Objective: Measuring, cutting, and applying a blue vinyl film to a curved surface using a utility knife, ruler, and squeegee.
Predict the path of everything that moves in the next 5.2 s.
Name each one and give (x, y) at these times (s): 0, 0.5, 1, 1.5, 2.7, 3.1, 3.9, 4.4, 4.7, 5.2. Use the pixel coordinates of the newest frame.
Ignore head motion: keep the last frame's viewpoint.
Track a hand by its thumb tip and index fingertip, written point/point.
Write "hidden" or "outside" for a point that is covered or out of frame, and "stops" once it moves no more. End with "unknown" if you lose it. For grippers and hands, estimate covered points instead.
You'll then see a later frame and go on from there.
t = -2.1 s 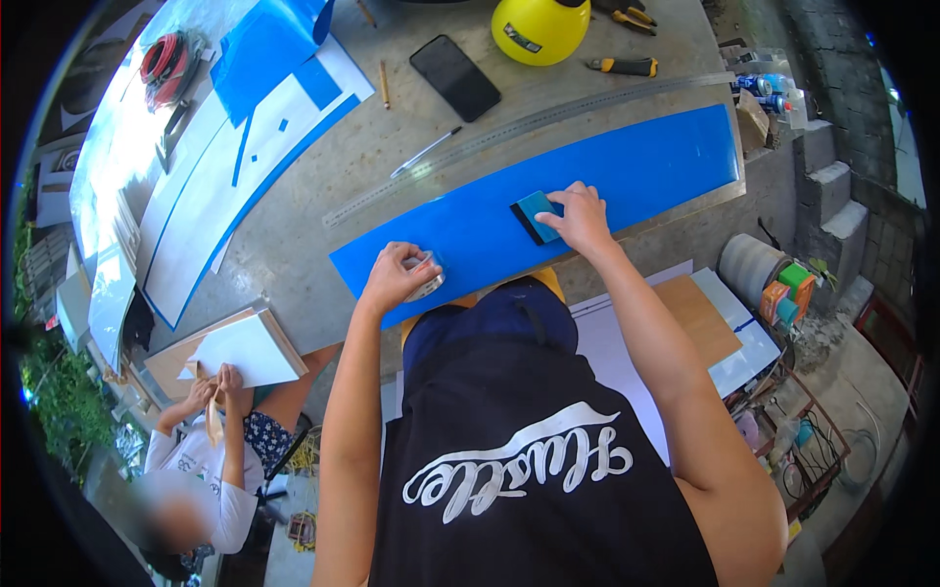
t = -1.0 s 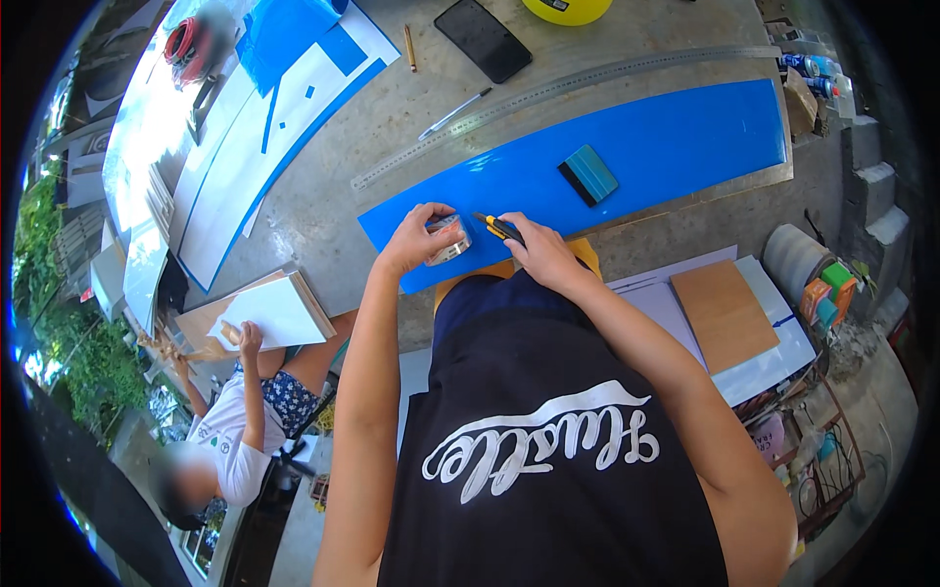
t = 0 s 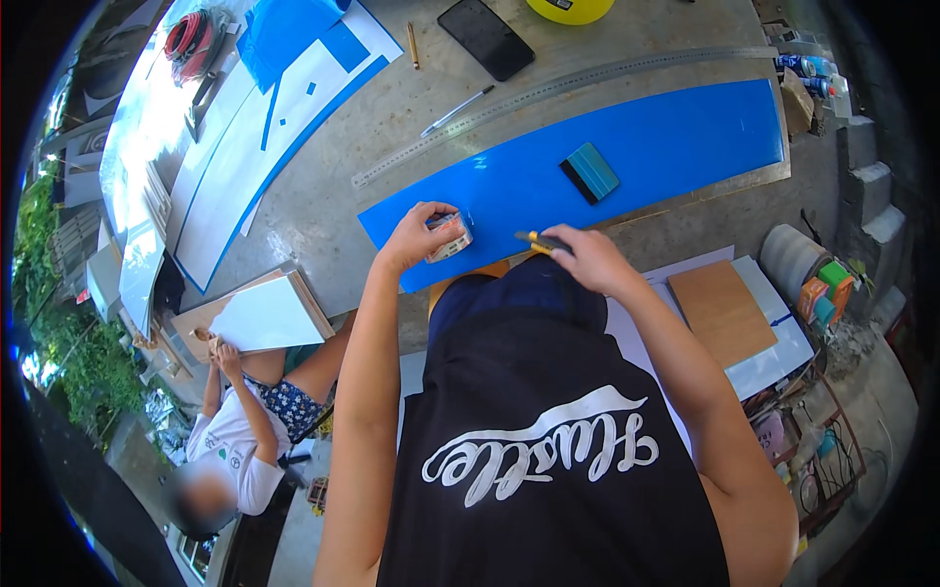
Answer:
teal squeegee with black edge: (589, 173) (589, 173) (590, 176) (500, 205) (658, 135) (766, 120) (758, 77) (710, 31) stops
roll of clear tape: (448, 236) (441, 233) (405, 213) (367, 148) stops
yellow and black utility knife: (545, 242) (595, 65) (614, 48) stops
left hand: (462, 230)/(453, 214) (456, 219)/(451, 213) (423, 205)/(417, 191) (404, 190)/(374, 161) (556, 233)/(516, 186) (542, 238)/(510, 189) (573, 236)/(530, 219) (587, 267)/(566, 265) (578, 267)/(562, 258) outside
right hand: (554, 253)/(550, 237) (599, 98)/(606, 78) (587, 182)/(614, 157) (507, 208)/(523, 205) (643, 151)/(649, 146) (748, 123)/(752, 118) (733, 72)/(734, 73) (716, 88)/(719, 76) (682, 170)/(680, 158) (606, 209)/(601, 200)

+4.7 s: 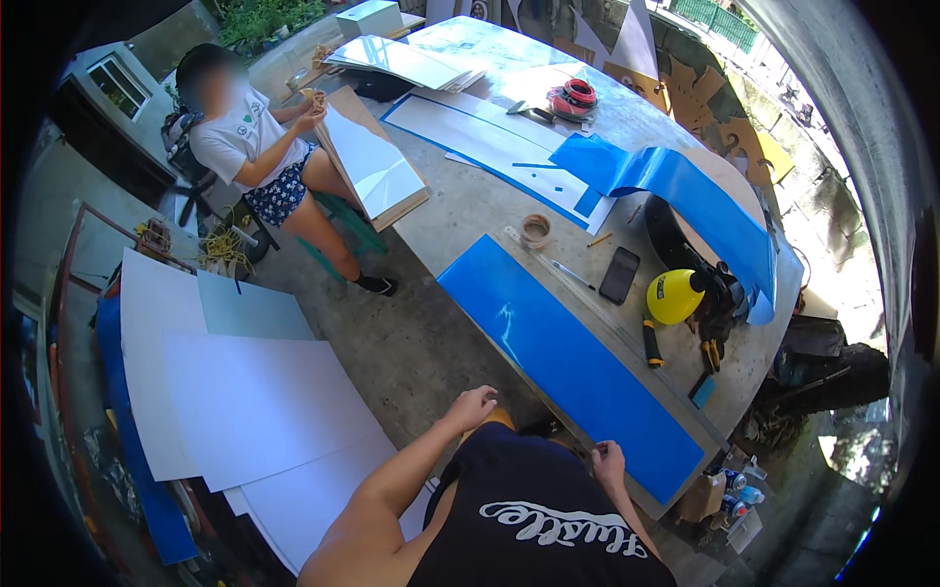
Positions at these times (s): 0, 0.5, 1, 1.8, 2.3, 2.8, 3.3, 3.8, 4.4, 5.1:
roll of clear tape: (535, 230) (535, 230) (535, 230) (520, 184) (548, 239) (538, 231) hidden hidden hidden hidden
left hand: (495, 403)/(493, 393) (409, 542)/(377, 558) (384, 409)/(380, 396) (390, 411)/(389, 407) (407, 434)/(407, 437) (401, 477)/(402, 478) (420, 534)/(427, 533) (451, 536)/(456, 534) (338, 465)/(344, 469) (209, 563)/(208, 570)
right hand: (598, 449)/(604, 443) (543, 407)/(547, 402) (547, 282)/(550, 271) (530, 198)/(530, 199) (555, 231)/(559, 219) (468, 321)/(463, 314) (473, 350)/(474, 350) (431, 354)/(434, 358) (343, 321)/(344, 326) (325, 323)/(327, 330)

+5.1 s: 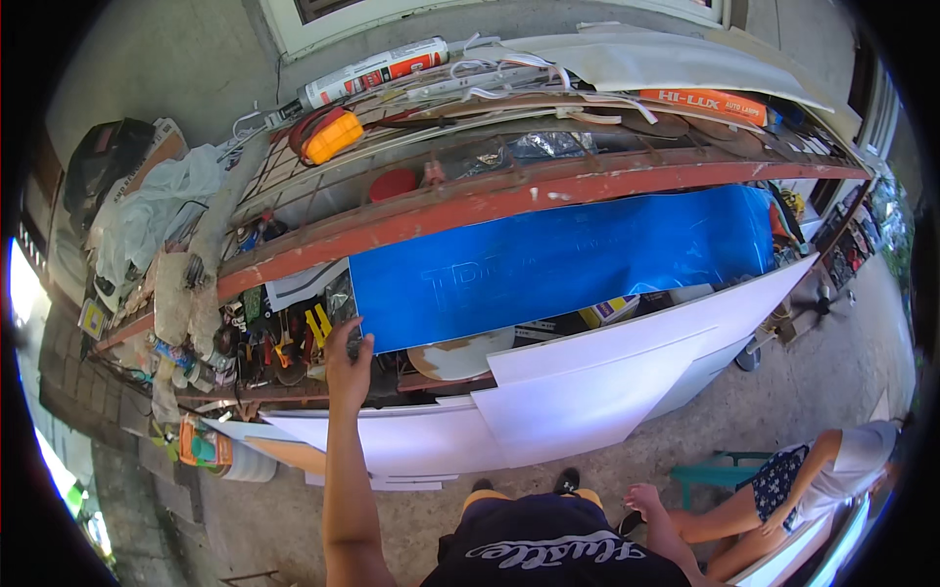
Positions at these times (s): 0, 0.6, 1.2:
loose blue vinyl strip with faint markings: (566, 260) (577, 238) (508, 274)
left hand: (359, 336)/(350, 321) (352, 211)/(362, 191) (377, 340)/(369, 318)
right hand: (631, 493)/(624, 489) (577, 530)/(571, 525) (576, 528)/(574, 524)

